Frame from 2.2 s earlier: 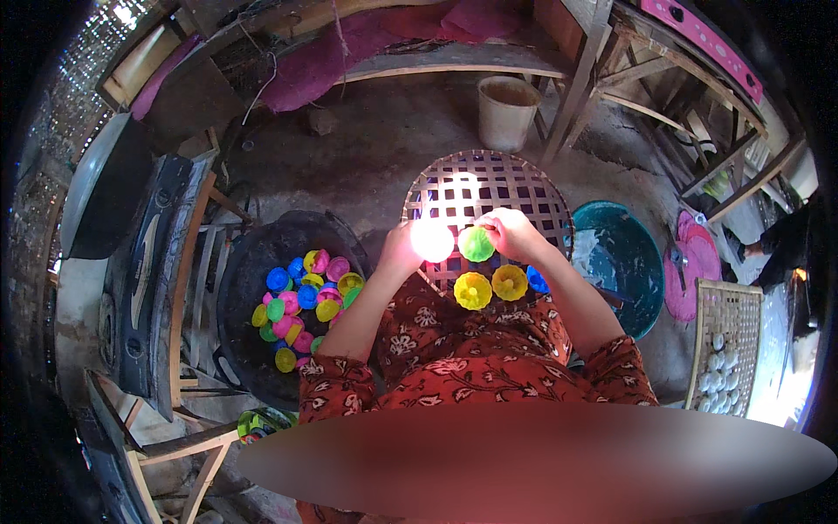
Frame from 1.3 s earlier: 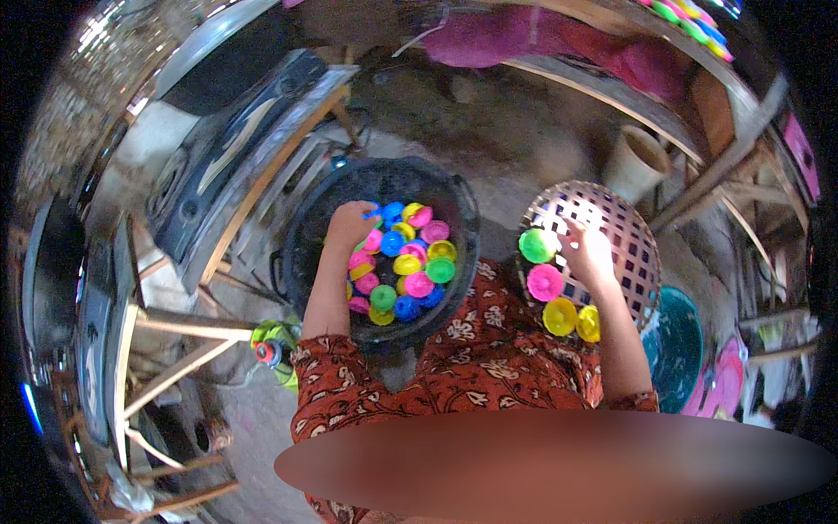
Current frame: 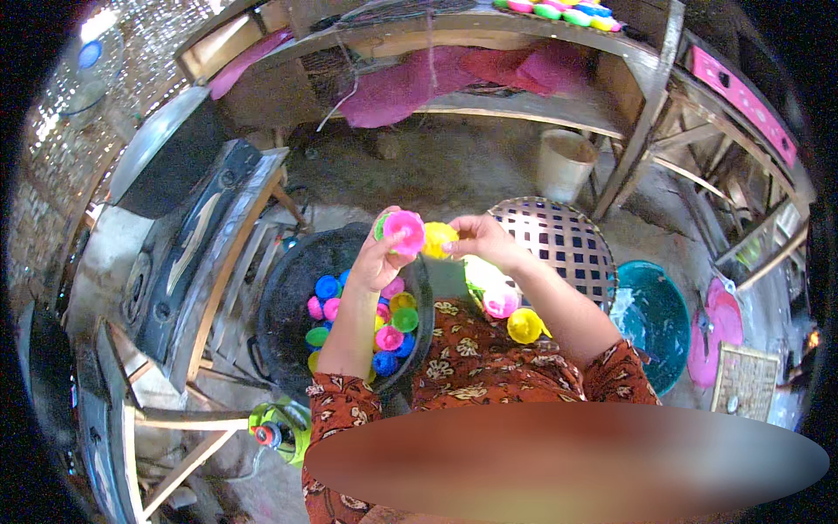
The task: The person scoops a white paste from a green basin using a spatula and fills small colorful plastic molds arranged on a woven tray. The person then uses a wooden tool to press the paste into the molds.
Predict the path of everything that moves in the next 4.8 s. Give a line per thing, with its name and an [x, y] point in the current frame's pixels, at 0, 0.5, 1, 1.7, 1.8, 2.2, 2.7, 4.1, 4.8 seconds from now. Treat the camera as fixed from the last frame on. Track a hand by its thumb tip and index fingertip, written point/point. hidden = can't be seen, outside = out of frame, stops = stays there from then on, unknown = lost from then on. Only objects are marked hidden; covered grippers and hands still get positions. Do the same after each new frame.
yellow plastic mold: [439, 240] [483, 241] stops
pink plastic mold: [403, 233] [431, 222] [504, 202] [500, 214] stops
green plastic mold: [381, 228] [412, 228] [461, 214] [497, 192] [512, 193] [520, 205] hidden [520, 204] [520, 204]
blue plastic mold: hidden hidden hidden hidden hidden hidden hidden [486, 205] [527, 202]
left hand: [396, 236]/[396, 210] [427, 223]/[428, 209] [453, 192]/[465, 199] [475, 174]/[497, 190] [472, 176]/[482, 190] [353, 218]/[359, 215] [343, 303]/[318, 292] [497, 227]/[471, 173] [524, 225]/[515, 166]
right hand: [444, 249]/[442, 238] [494, 244]/[483, 234] [511, 199]/[512, 198] [507, 188]/[505, 183] [522, 189]/[519, 186] [540, 200]/[539, 198] [497, 214]/[497, 206] [553, 172]/[553, 175] [525, 186]/[526, 180]

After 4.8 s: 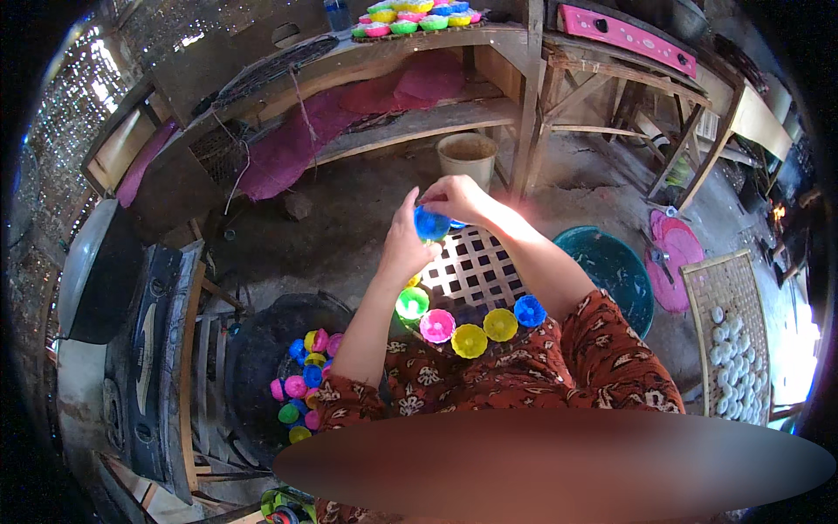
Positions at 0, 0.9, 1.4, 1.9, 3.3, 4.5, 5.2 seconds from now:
blue plastic mold: [431, 223] [509, 223] stops
green plastic mold: hidden [422, 244] [416, 247] [489, 217] [523, 245] stops
pink plastic mold: hidden hidden hidden hidden hidden [399, 315] [537, 277]
left hand: [438, 244]/[410, 192] [431, 259]/[406, 212] [426, 264]/[401, 215] [495, 238]/[472, 190] [302, 328]/[292, 314] [385, 305]/[399, 291] [458, 268]/[465, 262]
right hand: [427, 207]/[426, 200] [513, 212]/[520, 211] [475, 239]/[475, 201] [497, 211]/[492, 205] [539, 228]/[536, 214] [408, 301]/[404, 292] [549, 266]/[548, 259]

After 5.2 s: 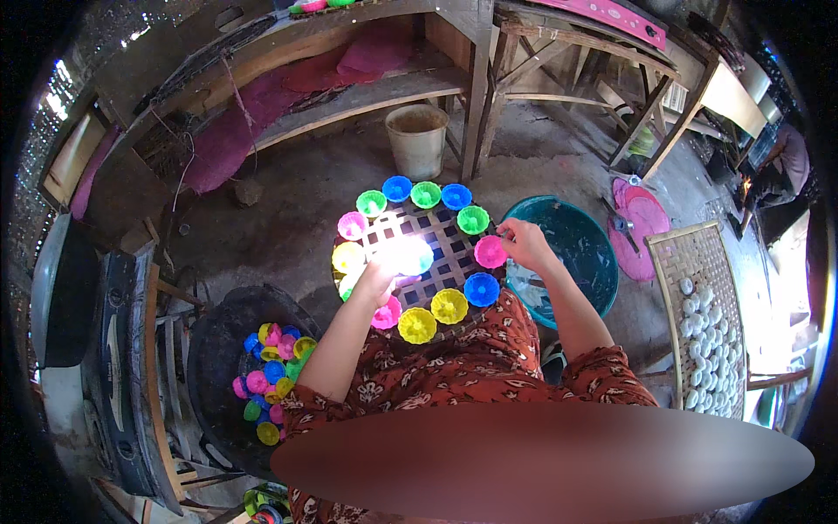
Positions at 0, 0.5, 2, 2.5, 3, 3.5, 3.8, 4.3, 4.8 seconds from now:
blue plastic mold: [414, 255] [447, 265] [455, 270] stops
pink plastic mold: hidden hidden hidden [313, 385] [326, 384] [314, 388] [326, 329] [415, 268] [427, 283]
blue plastic mold: hidden hidden hidden hidden hidden hidden hidden [348, 293] [357, 276]
left hand: [405, 248]/[413, 241] [436, 256]/[435, 249] [393, 304]/[390, 286] [317, 381]/[301, 357] [337, 395]/[322, 373] [322, 384]/[323, 366] [305, 321]/[325, 301] [324, 276]/[349, 272] [331, 260]/[353, 256]
right hand: [503, 240]/[503, 232] [503, 240]/[508, 232] [463, 264]/[450, 243] [471, 261]/[461, 241] [464, 275]/[454, 255] [425, 294]/[414, 277] [330, 320]/[326, 302] [414, 253]/[412, 247] [393, 255]/[388, 243]

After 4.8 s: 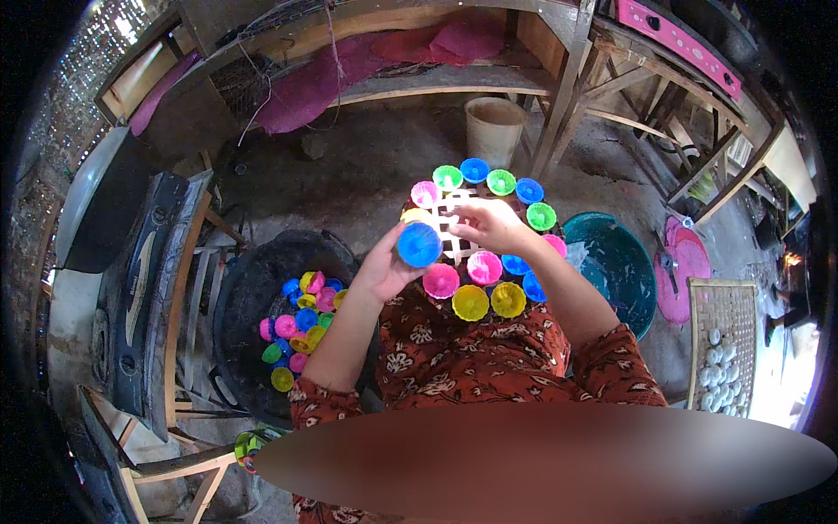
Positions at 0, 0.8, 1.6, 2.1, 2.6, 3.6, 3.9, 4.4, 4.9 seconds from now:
blue plastic mold: [419, 244] [454, 250] stops
green plastic mold: hidden [403, 220] [452, 216] hidden hidden hidden hidden [446, 219] [446, 219]
blue plastic mold: hidden hidden hidden hidden hidden [377, 266] [401, 252] [479, 194] [473, 196]
pink plastic mold: hidden hidden hidden hidden hidden [368, 251] [379, 234] [361, 233] [393, 231]
blue plastic mold: hidden hidden hidden hidden hidden [361, 244] [365, 236] [375, 238] [385, 241]
left hand: [398, 221]/[420, 223] [387, 200]/[408, 201] [308, 257]/[310, 253] [342, 340]/[333, 322] [350, 368]/[348, 351] [366, 251]/[355, 237] [380, 240]/[365, 232] [333, 232]/[361, 223] [370, 224]/[394, 218]
right hand: [459, 231]/[456, 219] [450, 216]/[448, 209] [459, 198]/[464, 195] [482, 197]/[488, 188] [466, 209]/[469, 198] [381, 259]/[384, 239] [416, 247]/[412, 224] [491, 184]/[493, 177] [448, 201]/[448, 190]

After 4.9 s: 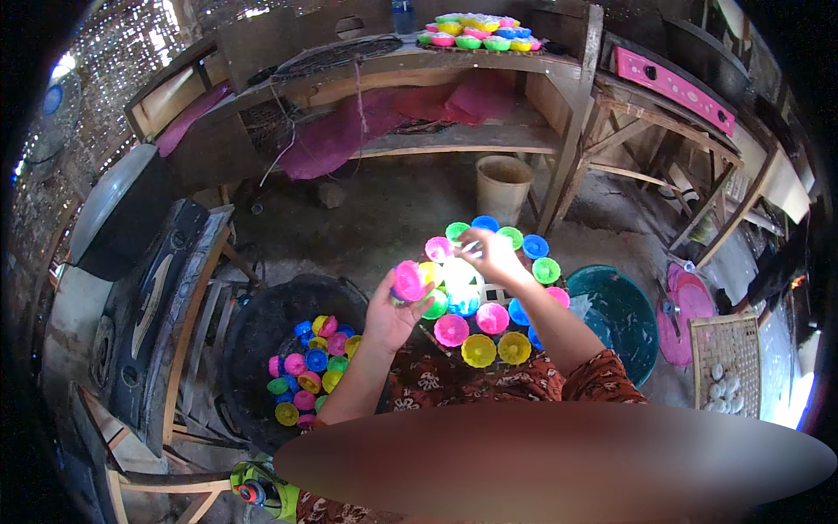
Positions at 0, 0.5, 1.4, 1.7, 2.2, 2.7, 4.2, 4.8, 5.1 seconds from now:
pink plastic mold: [409, 280] [496, 247] hidden hidden [504, 259] stops
blue plastic mold: [400, 290] [410, 293] [451, 272] [500, 257] [522, 278] stops
left hand: [388, 272]/[410, 269] [394, 281]/[417, 280] [434, 258]/[457, 259] [446, 251]/[467, 257] [307, 294]/[316, 286] [337, 364]/[334, 361] [449, 229]/[442, 214] [472, 259]/[468, 230] [483, 250]/[482, 221]
right hand: [459, 255]/[460, 245] [502, 236]/[502, 234] [478, 278]/[465, 239] [499, 277]/[491, 241] [522, 286]/[523, 263] [512, 276]/[510, 245] [588, 317]/[599, 290] [537, 269]/[546, 236] [551, 273]/[561, 240]

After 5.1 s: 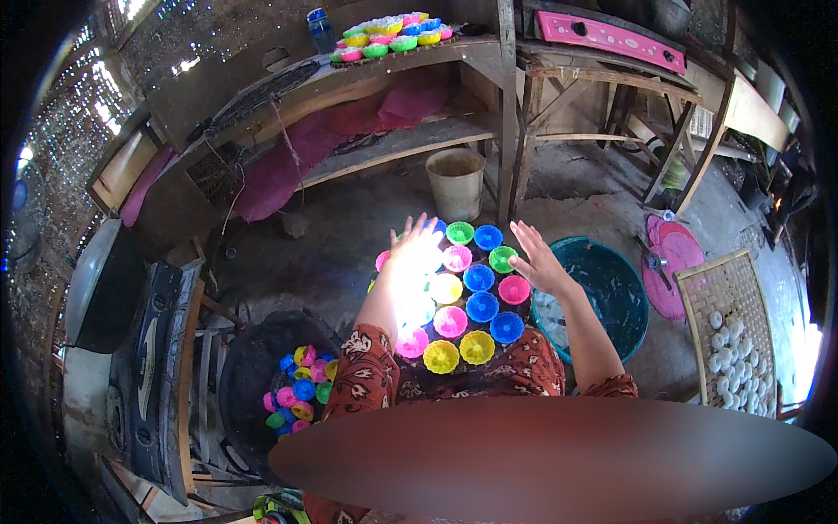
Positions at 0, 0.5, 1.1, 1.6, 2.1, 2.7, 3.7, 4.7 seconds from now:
left hand: [440, 251]/[434, 222] [455, 243]/[456, 222] [418, 223]/[408, 205] [281, 281]/[274, 259] [264, 320]/[258, 297] [358, 317]/[347, 296] [374, 290]/[362, 274] [421, 313]/[418, 283]
right hand: [509, 262]/[513, 225] [526, 277]/[533, 240] [463, 255]/[464, 217] [445, 250]/[441, 222] [406, 267]/[395, 236] [388, 269]/[377, 244] [389, 297]/[376, 271] [450, 309]/[437, 281]

